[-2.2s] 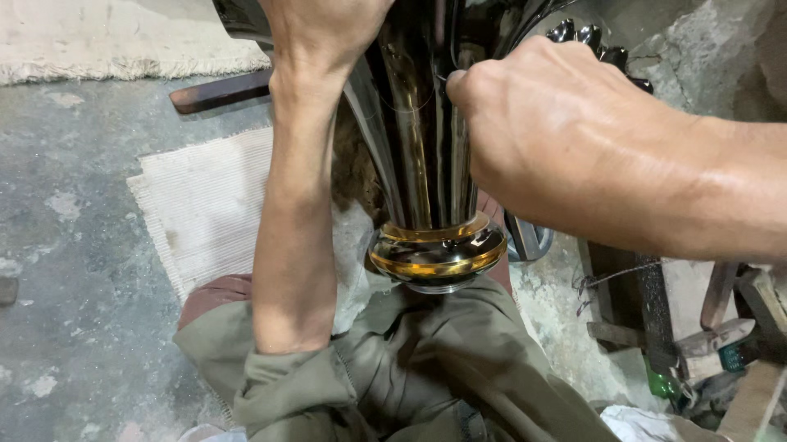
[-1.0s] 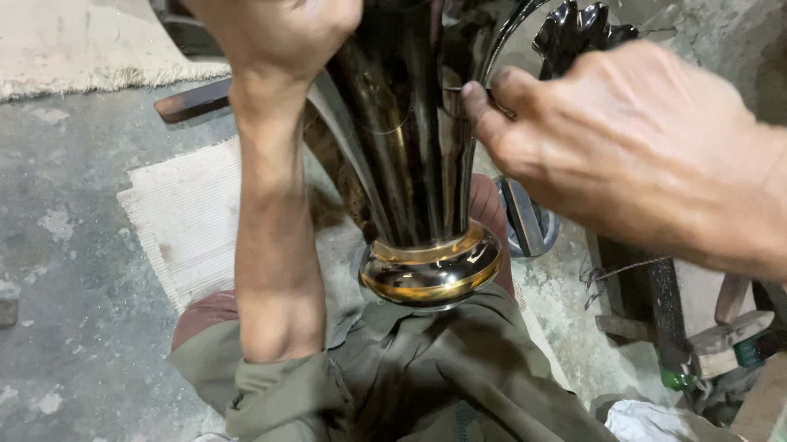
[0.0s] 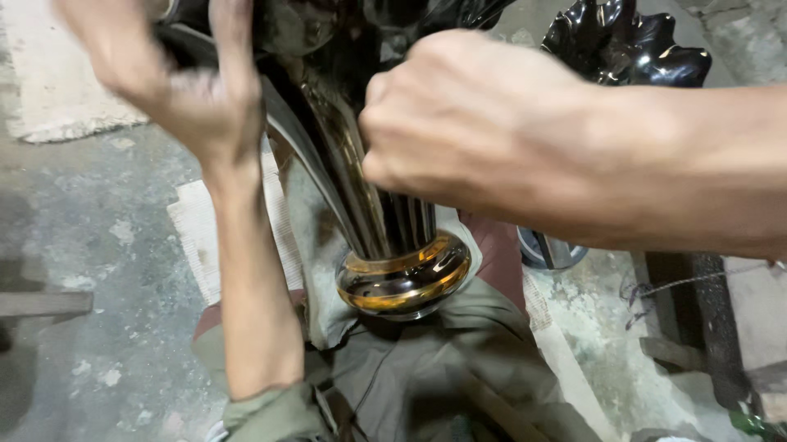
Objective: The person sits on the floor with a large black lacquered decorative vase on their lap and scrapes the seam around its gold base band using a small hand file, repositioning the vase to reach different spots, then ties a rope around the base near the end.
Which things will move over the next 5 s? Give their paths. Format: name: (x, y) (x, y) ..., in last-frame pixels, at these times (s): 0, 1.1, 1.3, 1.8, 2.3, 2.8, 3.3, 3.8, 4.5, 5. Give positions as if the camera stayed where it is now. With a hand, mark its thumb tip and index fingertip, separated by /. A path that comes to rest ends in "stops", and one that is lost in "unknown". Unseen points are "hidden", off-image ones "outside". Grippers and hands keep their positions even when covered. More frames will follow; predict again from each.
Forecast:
large black fluted vase with gold base band: (344, 86) (366, 86) (366, 85) (365, 87) (366, 87) (367, 87) (369, 90) (367, 85) (395, 80) (391, 83)
dark metal two-pronged dividers: hidden (516, 92) (514, 91) (514, 92) (513, 92) (510, 94) (483, 112) (472, 109) (484, 108) (488, 121)
left hand: outside (432, 144)/(449, 93) (433, 145)/(448, 95) (431, 148)/(446, 99) (431, 149)/(446, 100) (436, 142)/(449, 98) (435, 158)/(455, 95) (433, 157)/(442, 135) (374, 76)/(371, 70) unknown
right hand: (490, 177)/(499, 134) (513, 116)/(516, 73) (511, 116)/(516, 72) (511, 112)/(513, 77) (512, 109)/(513, 75) (500, 105)/(500, 82) (528, 144)/(464, 91) (515, 139)/(456, 87) (514, 131)/(467, 93) (516, 128)/(474, 93)

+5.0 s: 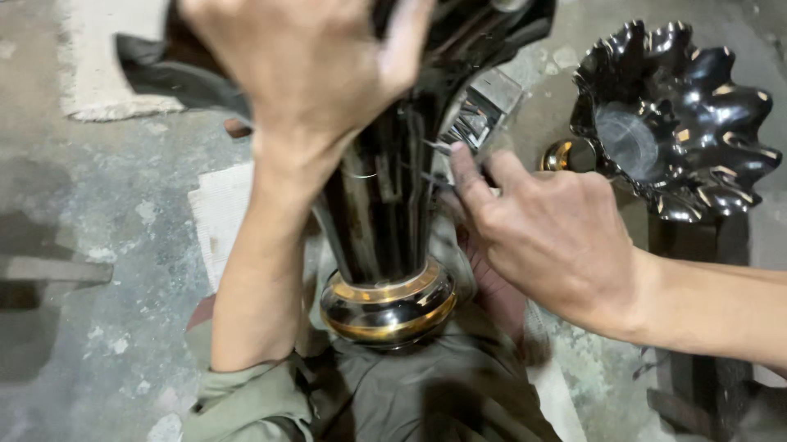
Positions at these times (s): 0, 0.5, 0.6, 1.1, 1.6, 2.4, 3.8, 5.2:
large black fluted vase with gold base band: (375, 123) (377, 122) (378, 122) (382, 120) (381, 127) (380, 140) stops
dark metal two-pronged dividers: (467, 174) (484, 141) (482, 143) (464, 128) (497, 193) (545, 287) (549, 374) (571, 230)
right hand: (496, 185)/(456, 143) (509, 145)/(460, 121) (503, 148)/(459, 124) (506, 122)/(510, 105) (519, 140)/(526, 145) (543, 280)/(512, 252) (533, 388)/(515, 378) (547, 246)/(546, 197)

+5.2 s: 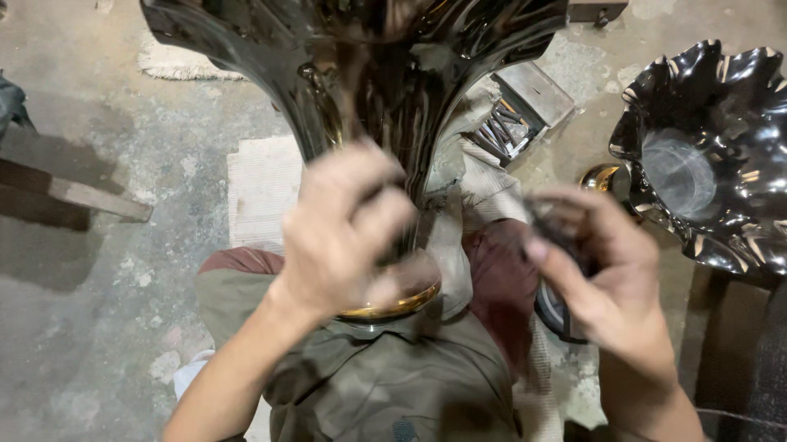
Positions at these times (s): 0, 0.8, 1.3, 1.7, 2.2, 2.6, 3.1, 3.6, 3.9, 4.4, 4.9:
large black fluted vase with gold base band: (366, 104) (373, 86) (374, 86) (374, 87) (374, 87) (373, 87) (373, 88) (378, 83) stops
dark metal two-pronged dividers: (551, 236) (488, 143) (485, 143) (487, 144) (487, 143) (486, 144) (484, 145) (486, 135) stops
left hand: (450, 255)/(416, 212) (421, 171)/(434, 119) stops
right hand: (523, 248)/(531, 197) (490, 158)/(497, 111) (485, 160)/(493, 113) (487, 162)/(495, 116) (487, 161)/(494, 115) (486, 161)/(494, 116) (486, 162)/(493, 119) (490, 154)/(493, 114) stops

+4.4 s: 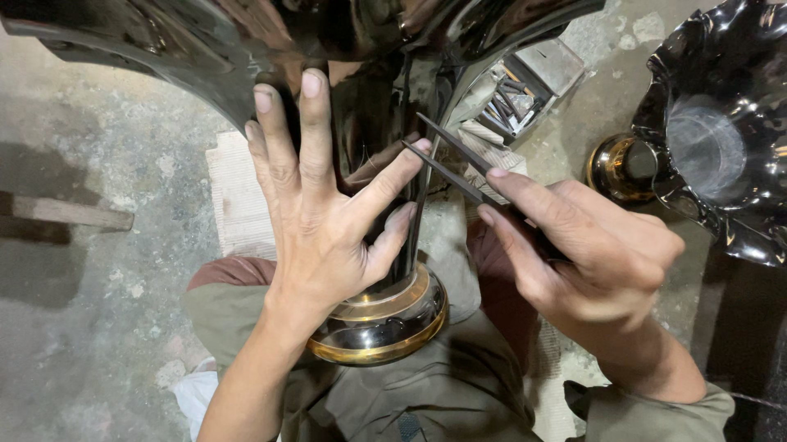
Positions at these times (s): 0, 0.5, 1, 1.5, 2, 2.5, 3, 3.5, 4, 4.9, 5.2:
large black fluted vase with gold base band: (348, 107) (349, 105) (349, 104) (350, 105) (348, 110) (350, 106) (344, 107) (346, 108) (348, 107) (337, 121) (329, 123)
dark metal two-pronged dividers: (487, 187) (489, 186) (487, 189) (488, 193) (488, 200) (503, 190) (485, 187) (487, 189) (487, 186) (432, 225) (427, 223)
left hand: (411, 206)/(420, 151) (412, 204)/(421, 149) (413, 204)/(422, 149) (410, 205)/(399, 141) (410, 213)/(404, 158) (410, 207)/(419, 146) (408, 205)/(417, 152) (408, 207)/(416, 154) (411, 206)/(418, 155) (365, 224)/(357, 201) (360, 217)/(333, 190)
right hand: (494, 203)/(502, 166) (490, 201)/(500, 162) (486, 200)/(497, 165) (485, 209)/(494, 176) (486, 216)/(492, 179) (508, 211)/(514, 165) (493, 206)/(495, 162) (491, 208)/(493, 162) (496, 206)/(498, 162) (470, 274)/(414, 216) (457, 268)/(406, 218)

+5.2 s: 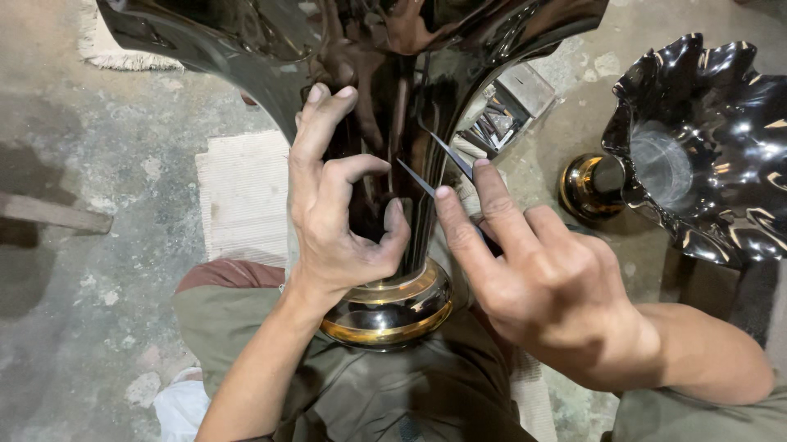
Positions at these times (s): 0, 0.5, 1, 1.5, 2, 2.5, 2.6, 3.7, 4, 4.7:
large black fluted vase with gold base band: (375, 108) (381, 106) (390, 100) (380, 98) (372, 97) (373, 97) (372, 99) (369, 97) (370, 97) (372, 107)
dark metal two-pronged dividers: (462, 194) (473, 188) (487, 178) (489, 178) (482, 178) (482, 178) (481, 179) (463, 183) (474, 179) (464, 173)
left hand: (393, 196)/(377, 166) (397, 194)/(372, 150) (442, 200)/(467, 119) (429, 175)/(459, 133) (425, 163)/(456, 130) (422, 167)/(452, 135) (428, 182)/(460, 125) (425, 199)/(407, 91) (429, 198)/(403, 91) (352, 150)/(196, 98)
right hand: (487, 234)/(445, 189) (494, 220)/(462, 187) (487, 214)/(480, 186) (496, 217)/(476, 183) (491, 223)/(475, 186) (491, 219)/(476, 186) (487, 219)/(473, 187) (475, 214)/(452, 181) (500, 215)/(469, 181) (476, 218)/(439, 162)

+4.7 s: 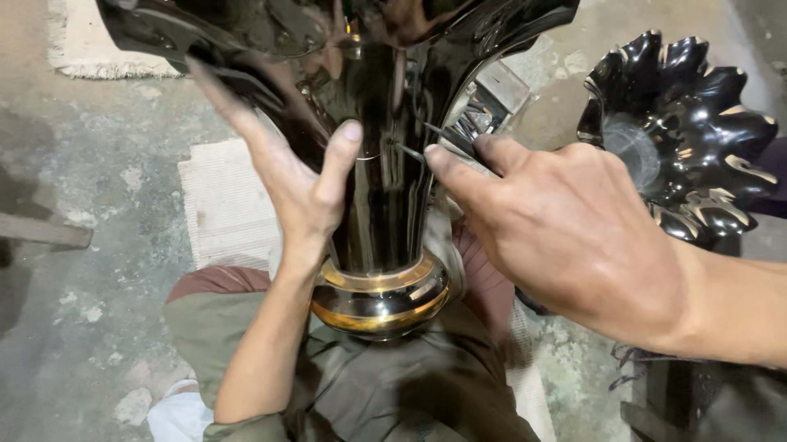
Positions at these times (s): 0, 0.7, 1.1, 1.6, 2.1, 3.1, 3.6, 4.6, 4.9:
large black fluted vase with gold base band: (371, 98) (376, 101) (381, 97) (386, 106) (379, 105) (374, 109) (377, 103) (294, 111) (304, 104)
dark metal two-pronged dividers: (465, 153) (480, 161) (480, 156) (493, 140) (475, 127) (433, 39) (232, 107) (396, 175) (389, 160)
left hand: (354, 140)/(201, 94) (359, 138)/(214, 89) (368, 141)/(222, 88) (360, 156)/(221, 102) (357, 157)/(217, 101) (344, 186)/(270, 105) (289, 157)/(343, 118) (347, 208)/(252, 123) (354, 195)/(351, 151)
right hand: (478, 194)/(440, 144) (509, 172)/(451, 149) (501, 182)/(474, 125) (521, 158)/(479, 118) (522, 150)/(479, 113) (462, 29)/(484, 16) (268, 68)/(263, 47) (402, 198)/(391, 144) (397, 184)/(378, 131)

